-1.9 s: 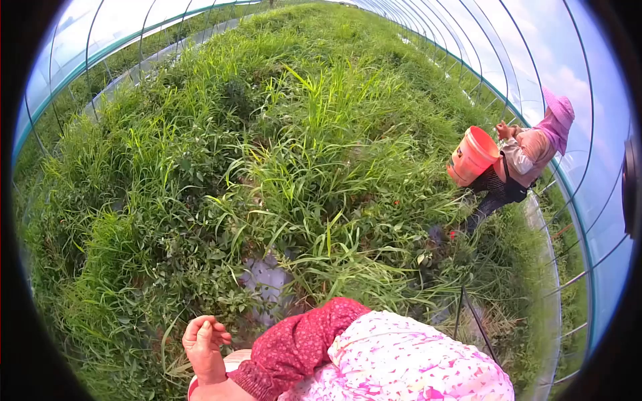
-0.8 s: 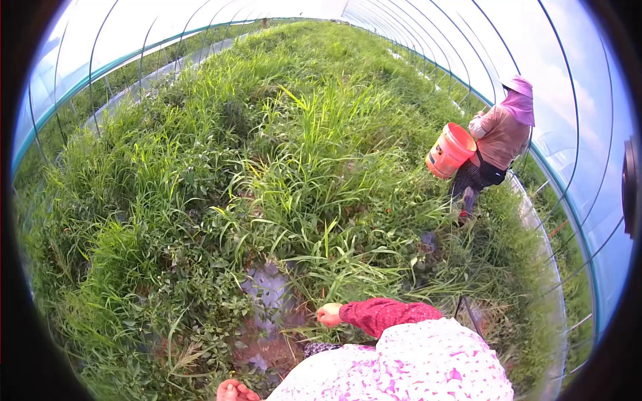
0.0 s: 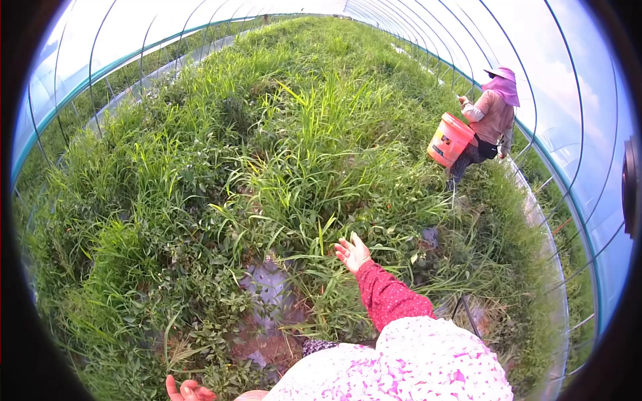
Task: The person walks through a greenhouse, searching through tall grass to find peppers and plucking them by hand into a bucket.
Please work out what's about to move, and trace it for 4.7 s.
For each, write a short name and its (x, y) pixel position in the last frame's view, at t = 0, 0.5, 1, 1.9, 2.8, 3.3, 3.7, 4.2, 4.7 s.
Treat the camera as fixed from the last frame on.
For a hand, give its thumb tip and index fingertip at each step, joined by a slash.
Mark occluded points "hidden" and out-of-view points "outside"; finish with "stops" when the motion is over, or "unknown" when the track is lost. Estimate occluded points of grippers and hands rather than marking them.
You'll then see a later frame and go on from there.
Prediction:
red plastic bucket: (253, 396) (265, 393) (265, 396) outside (255, 350) (281, 250) (285, 192) (260, 143) (270, 133)
left hand: (187, 388)/(175, 378) (203, 388)/(196, 379) (208, 391)/(204, 383) (205, 393)/(204, 386) (225, 324)/(227, 320) (249, 226)/(250, 224) (273, 177)/(274, 178) (259, 137)/(262, 139) (272, 127)/(274, 128)
right hand: (353, 236)/(344, 240) (347, 256)/(344, 259) (337, 271)/(335, 272) (331, 292)/(329, 291) (334, 283)/(331, 283) (362, 241)/(361, 244) (355, 241)/(353, 243) (344, 221)/(342, 225) (338, 198)/(336, 201)

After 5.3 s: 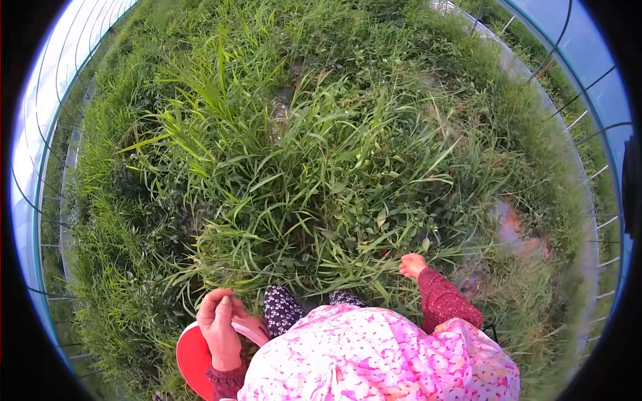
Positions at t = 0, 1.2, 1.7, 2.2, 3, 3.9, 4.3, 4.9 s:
red plastic bucket: (219, 353) (194, 119) (201, 81) (240, 43) (247, 41) (253, 81) (239, 64) (225, 46)
small green pepper: hidden hidden hidden hidden hidden hidden (312, 107) (251, 55)
left hand: (225, 299)/(229, 293) (218, 109)/(223, 107) (227, 76)/(232, 75) (257, 44)/(260, 45) (253, 43)/(256, 44) (256, 82)/(258, 82) (252, 64)/(255, 65) (246, 43)/(249, 43)
right hand: (403, 259)/(401, 258) (322, 158)/(325, 158) (338, 147)/(340, 148) (341, 131)/(343, 135) (304, 78)/(304, 80) (307, 109)/(307, 112) (312, 102)/(312, 105) (253, 54)/(252, 56)

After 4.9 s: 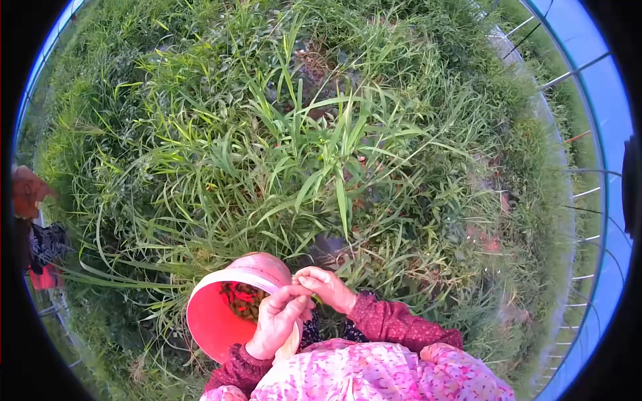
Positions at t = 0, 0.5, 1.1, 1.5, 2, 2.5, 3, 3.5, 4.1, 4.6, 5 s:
red plastic bucket: (239, 306) (221, 321) (172, 343) (152, 350) (172, 347) (176, 339) (278, 154) outside outside outside outside
left hand: (303, 300)/(310, 297) (282, 295)/(291, 290) (222, 303)/(232, 300) (184, 295)/(189, 290) (165, 295)/(169, 291) (166, 268)/(172, 263) (193, 59)/(201, 55) outside outside outside outside
right hand: (308, 281)/(301, 277) (271, 313)/(270, 309) (290, 306)/(284, 295) (336, 289)/(333, 281) (381, 253)/(375, 247) (425, 247)/(421, 241) (436, 168)/(432, 168) (460, 87)/(455, 89) (472, 145)/(469, 146) (415, 7)/(413, 10) outside

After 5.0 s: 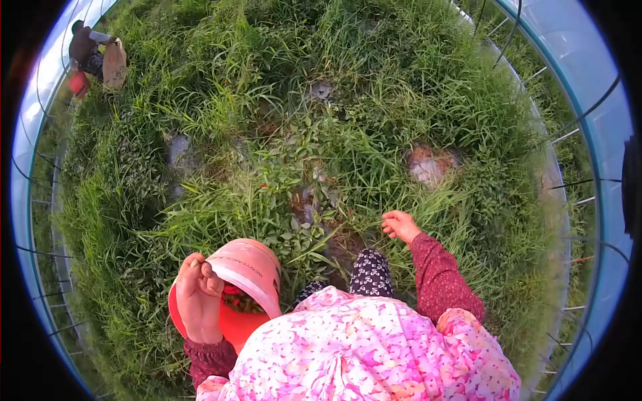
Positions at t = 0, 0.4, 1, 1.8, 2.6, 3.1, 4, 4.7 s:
red plastic bucket: (233, 293) (229, 213) (231, 74) (180, 39) (203, 8) (175, 27) (153, 23) (171, 1)
left hand: (194, 264)/(199, 257) (217, 156)/(222, 150) (208, 60)/(212, 58) (189, 28)/(191, 27) (194, 7)/(196, 6) (170, 28)/(171, 28) (152, 22)/(154, 21) (157, 3)/(157, 5)
right hand: (388, 220)/(384, 218) (396, 216)/(394, 215) (397, 96)/(395, 98) (313, 72)/(313, 76) (320, 44)/(320, 47) (276, 32)/(277, 35) (245, 22)/(246, 25) (241, 8)/(242, 11)

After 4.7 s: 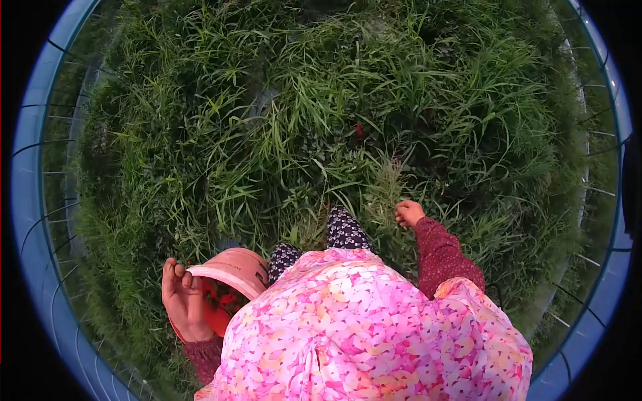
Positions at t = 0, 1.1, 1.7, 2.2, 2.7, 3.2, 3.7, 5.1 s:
red plastic bucket: (223, 291) (173, 24) outside outside outside outside outside outside
left hand: (169, 268)/(171, 260) (171, 17)/(175, 16) outside outside outside outside outside outside
right hand: (397, 206)/(395, 206) (316, 77)/(317, 82) (335, 8)/(334, 10) (398, 10)/(397, 13) outside outside outside outside

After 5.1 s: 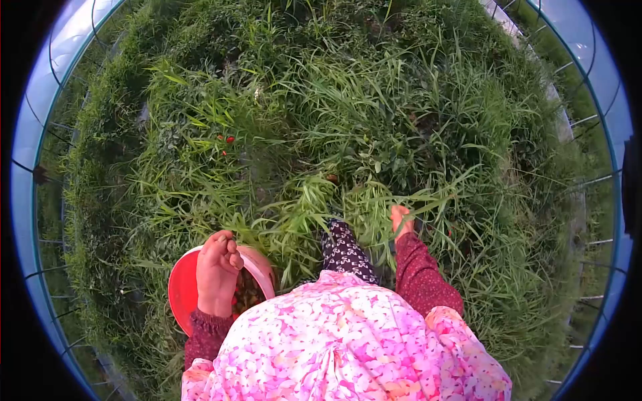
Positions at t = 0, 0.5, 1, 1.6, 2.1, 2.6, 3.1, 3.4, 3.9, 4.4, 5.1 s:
red plastic bucket: (221, 291) (238, 107) (257, 17) outside outside outside outside outside outside outside outside
left hand: (222, 238)/(228, 233) (239, 87)/(243, 87) (259, 8)/(264, 8) outside outside outside outside outside outside outside outside
right hand: (395, 205)/(394, 204) (405, 157)/(399, 163) (379, 108)/(377, 116) (359, 60)/(360, 66) (359, 29)/(359, 34) outside outside outside outside outside outside

